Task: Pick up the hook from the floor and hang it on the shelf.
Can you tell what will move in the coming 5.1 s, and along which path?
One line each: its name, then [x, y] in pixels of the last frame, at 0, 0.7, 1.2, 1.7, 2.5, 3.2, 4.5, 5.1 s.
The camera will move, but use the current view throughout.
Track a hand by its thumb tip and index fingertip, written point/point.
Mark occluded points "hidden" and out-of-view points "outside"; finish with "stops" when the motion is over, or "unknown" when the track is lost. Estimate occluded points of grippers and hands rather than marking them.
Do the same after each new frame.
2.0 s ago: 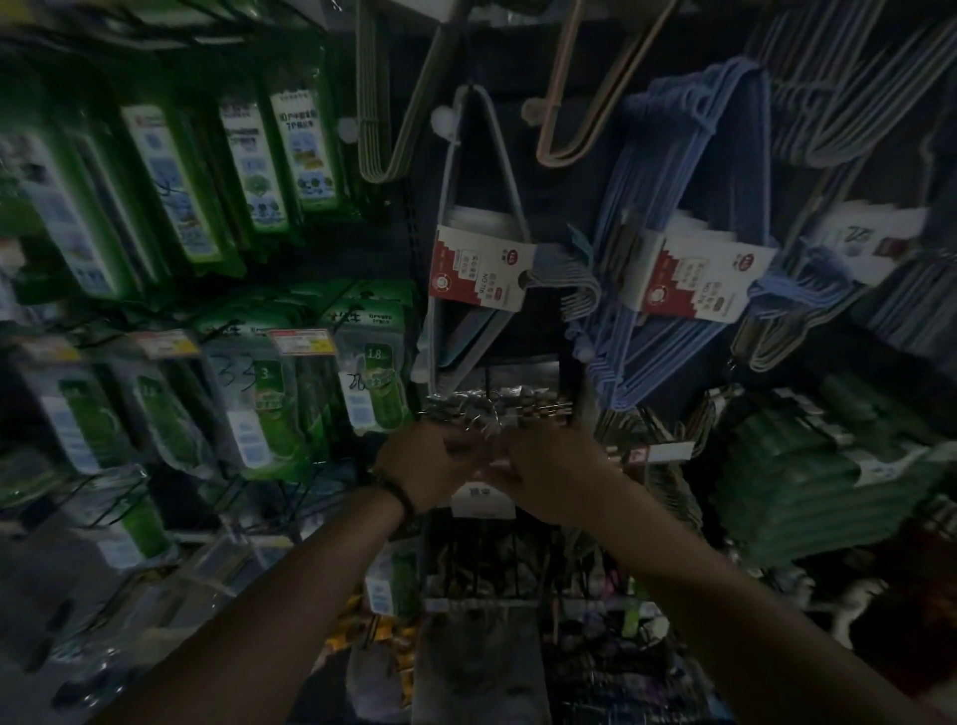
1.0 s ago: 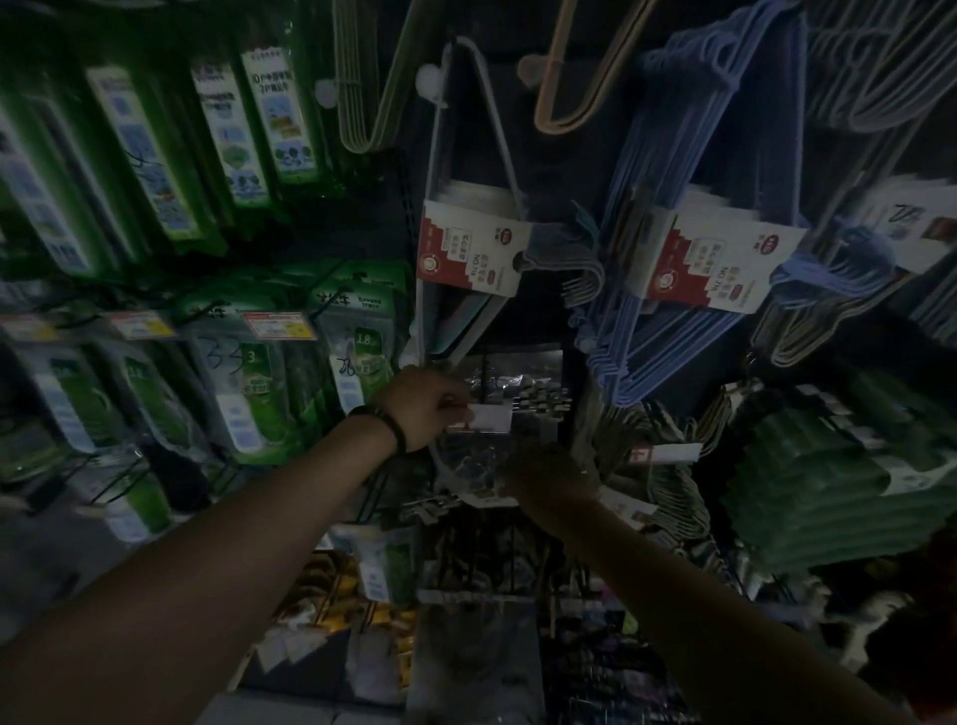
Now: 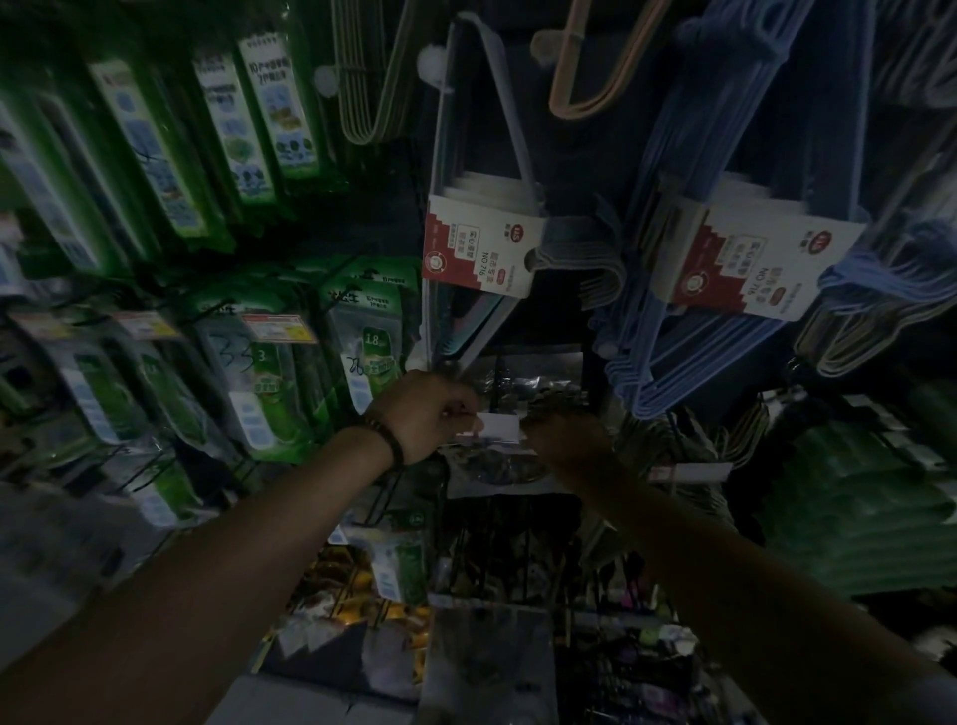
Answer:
metal clip hanger pack with white label: [504, 442] [499, 416] hidden hidden hidden hidden hidden hidden
small price tag holder: [489, 429] [490, 455] hidden hidden hidden hidden hidden hidden
left hand: [479, 422]/[476, 418] [473, 444]/[469, 435] unknown
right hand: [543, 446]/[544, 441] [526, 464]/[535, 435] unknown

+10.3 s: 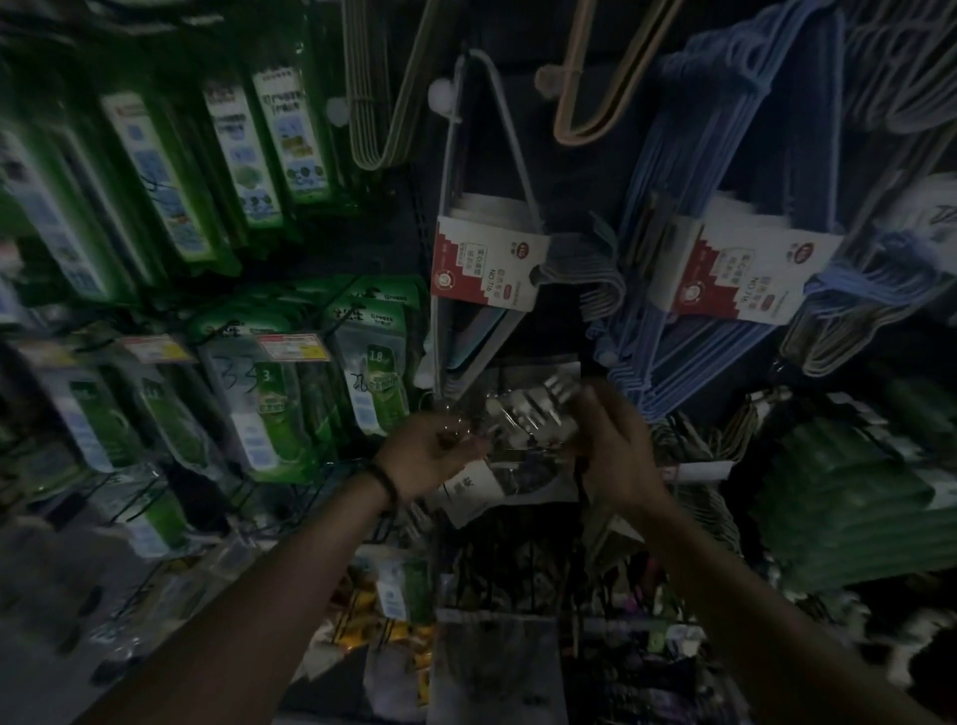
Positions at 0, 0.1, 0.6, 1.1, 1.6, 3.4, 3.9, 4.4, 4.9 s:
metal clip hanger pack with white label: [477, 474] [480, 485] [478, 497] [514, 514] [514, 557] hidden hidden hidden hidden
small price tag holder: [506, 452] [506, 452] [506, 452] [502, 462] [501, 459] [500, 470] hidden hidden hidden
left hand: [485, 444]/[476, 460] [499, 469]/[486, 466] [518, 486]/[490, 475] [454, 454]/[489, 457] [479, 446]/[488, 442] [473, 492]/[473, 476] unknown
right hand: [582, 386]/[557, 397] [596, 364]/[547, 386] [506, 492]/[519, 483] [569, 504]/[578, 501] [561, 547]/[566, 529] unknown

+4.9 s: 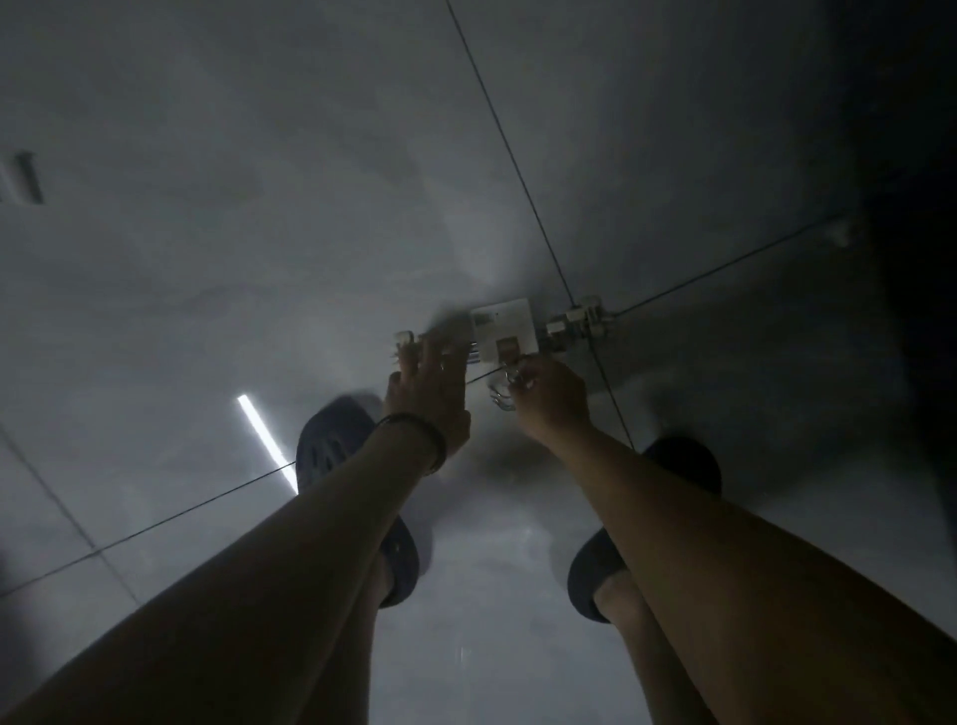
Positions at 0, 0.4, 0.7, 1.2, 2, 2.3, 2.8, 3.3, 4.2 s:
metal clip hanger pack with white label: [504, 333] [534, 352] hidden hidden hidden hidden hidden hidden hidden
left hand: [462, 416]/[461, 349] [472, 424]/[473, 370] unknown
right hand: [513, 379]/[514, 382] [540, 386]/[536, 398] unknown

